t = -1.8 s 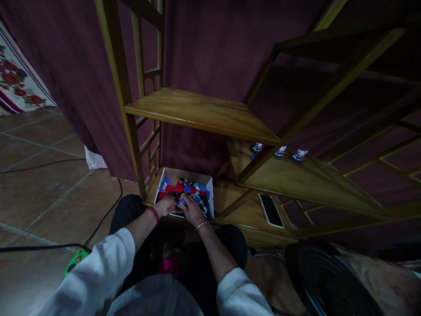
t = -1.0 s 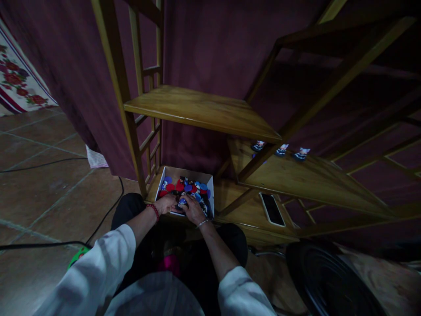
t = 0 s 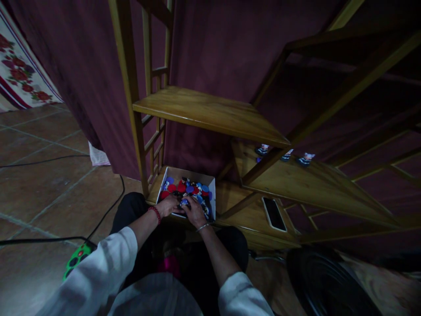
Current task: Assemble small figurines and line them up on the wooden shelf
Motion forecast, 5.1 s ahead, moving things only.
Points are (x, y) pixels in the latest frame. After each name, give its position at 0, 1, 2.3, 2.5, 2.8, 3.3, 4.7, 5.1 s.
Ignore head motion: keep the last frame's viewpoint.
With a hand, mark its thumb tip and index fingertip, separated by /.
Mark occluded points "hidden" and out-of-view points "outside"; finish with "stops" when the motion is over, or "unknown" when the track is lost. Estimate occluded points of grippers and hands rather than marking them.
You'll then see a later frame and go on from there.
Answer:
right hand: (184, 205)/(181, 201) (184, 206)/(181, 204) (186, 207)/(182, 201) (185, 207)/(183, 201) (186, 206)/(184, 200) (186, 204)/(186, 199) (189, 202)/(190, 198) (190, 202)/(190, 198)

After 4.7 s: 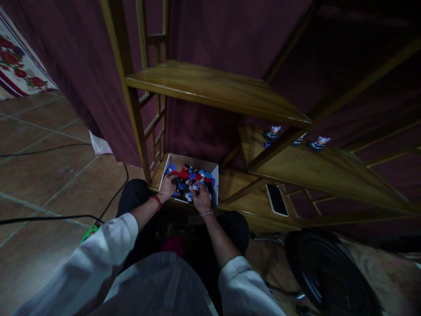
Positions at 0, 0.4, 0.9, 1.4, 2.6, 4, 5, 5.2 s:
purple and white figurine: (195, 187) (195, 186) (196, 187) (198, 186) (200, 186) (204, 187) (213, 186) (219, 188)
left hand: (173, 183)/(179, 176) (175, 184)/(180, 178) (175, 185)/(179, 177) (176, 186)/(180, 184) (193, 193)/(191, 189) (194, 193)/(196, 185) (203, 191)/(205, 179) (207, 192)/(209, 178)
right hand: (192, 188)/(193, 184) (192, 189)/(193, 185) (192, 188)/(194, 185) (195, 188)/(196, 184) (196, 188)/(198, 185) (199, 188)/(200, 185) (209, 186)/(210, 182) (213, 188)/(214, 183)

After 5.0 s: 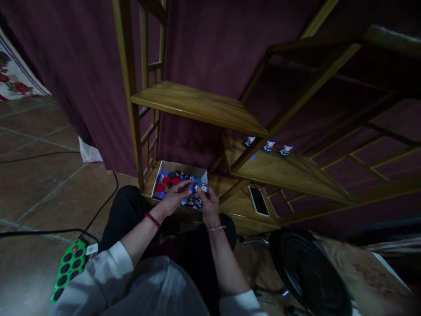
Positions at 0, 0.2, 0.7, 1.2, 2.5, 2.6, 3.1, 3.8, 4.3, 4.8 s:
purple and white figurine: (203, 188) (207, 189) (212, 191) (216, 195) (221, 203) (222, 202) (222, 203) (223, 206) (223, 208) (223, 210)
round purple figurine base: (192, 187) (196, 186) (198, 186) (201, 189) (208, 196) (208, 195) (208, 194) (211, 197) stops
left hand: (194, 191)/(195, 181) (197, 192)/(199, 180) (198, 192)/(201, 180) (200, 195)/(204, 183) (207, 200)/(209, 188) (207, 201)/(208, 188) (207, 200)/(209, 190) (213, 204)/(213, 194) stops
right hand: (199, 188)/(199, 185) (202, 189)/(203, 185) (206, 192)/(208, 186) (209, 198)/(213, 189) (214, 204)/(217, 198) (214, 204)/(217, 198) (213, 205)/(216, 199) (214, 208)/(219, 201) stops

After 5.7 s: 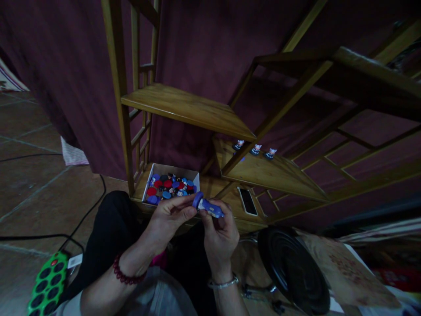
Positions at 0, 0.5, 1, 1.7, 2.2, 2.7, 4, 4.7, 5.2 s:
purple and white figurine: (211, 209) (212, 207) (213, 208) (210, 209) (201, 211) (198, 205) (193, 200) (189, 189) (196, 186)
round purple figurine base: (197, 201) (198, 201) (199, 201) (196, 201) (191, 208) (192, 202) (186, 199) (181, 188) (187, 187)
left hand: (198, 208)/(199, 194) (200, 212)/(199, 190) (202, 211)/(201, 191) (200, 210)/(200, 192) (193, 210)/(197, 198) (188, 199)/(191, 198) (184, 198)/(185, 195) (182, 188)/(182, 185) (186, 185)/(187, 181)
right hand: (203, 210)/(206, 203) (205, 211)/(211, 200) (205, 211)/(209, 204) (204, 211)/(205, 205) (200, 212)/(197, 206) (200, 207)/(193, 200) (189, 200)/(189, 195) (187, 192)/(186, 186) (191, 189)/(192, 183)

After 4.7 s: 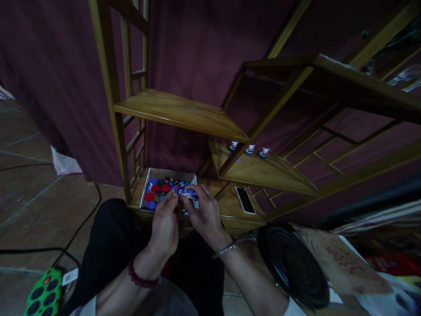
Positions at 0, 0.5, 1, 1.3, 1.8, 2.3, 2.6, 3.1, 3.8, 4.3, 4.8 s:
purple and white figurine: (187, 193) (194, 190) (198, 189) (202, 190) (226, 194) (246, 192) (255, 190) (260, 189) (261, 187) (257, 187) (266, 185)
round purple figurine base: (180, 192) (185, 191) (191, 194) (196, 195) (218, 199) (238, 198) (248, 197) (253, 195) (254, 194) (251, 195) (259, 192)
left hand: (180, 193)/(180, 189) (184, 189)/(185, 185) (191, 190)/(191, 187) (197, 191)/(196, 189) (221, 195)/(220, 193) (244, 194)/(244, 194) (249, 192)/(255, 189) (255, 192)/(261, 188) (259, 188)/(260, 189) (254, 192)/(258, 193) (262, 189)/(268, 190)
right hand: (185, 196)/(184, 189) (189, 193)/(190, 186) (197, 193)/(197, 184) (201, 193)/(201, 185) (223, 198)/(224, 191) (244, 196)/(241, 193) (252, 193)/(250, 188) (256, 194)/(254, 187) (258, 190)/(251, 186) (257, 192)/(248, 187) (266, 190)/(258, 184)

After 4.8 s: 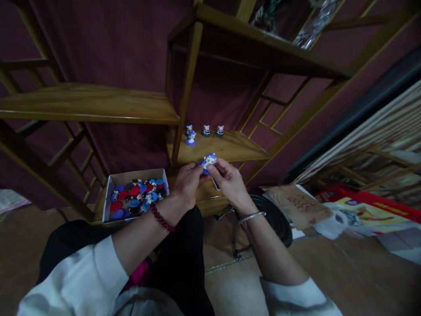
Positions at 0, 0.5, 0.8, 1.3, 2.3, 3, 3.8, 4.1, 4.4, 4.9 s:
purple and white figurine: (209, 161) (216, 152) (220, 147) (220, 142) (215, 137) (211, 135) stops
round purple figurine base: (205, 169) (213, 158) (216, 153) (215, 147) (212, 141) (209, 140) stops
left hand: (207, 166)/(210, 165) (218, 160)/(220, 155) (221, 156)/(221, 150) (214, 152)/(215, 144) (215, 152)/(211, 143) (219, 152)/(210, 143) (220, 152)/(210, 144) unknown
right hand: (208, 166)/(204, 161) (215, 162)/(212, 154) (216, 158)/(215, 152) (216, 149)/(217, 149) (211, 141)/(214, 141) (209, 139)/(211, 140) (207, 140)/(209, 141) (208, 140)/(210, 142) (208, 140)/(209, 140) (209, 140)/(209, 133)

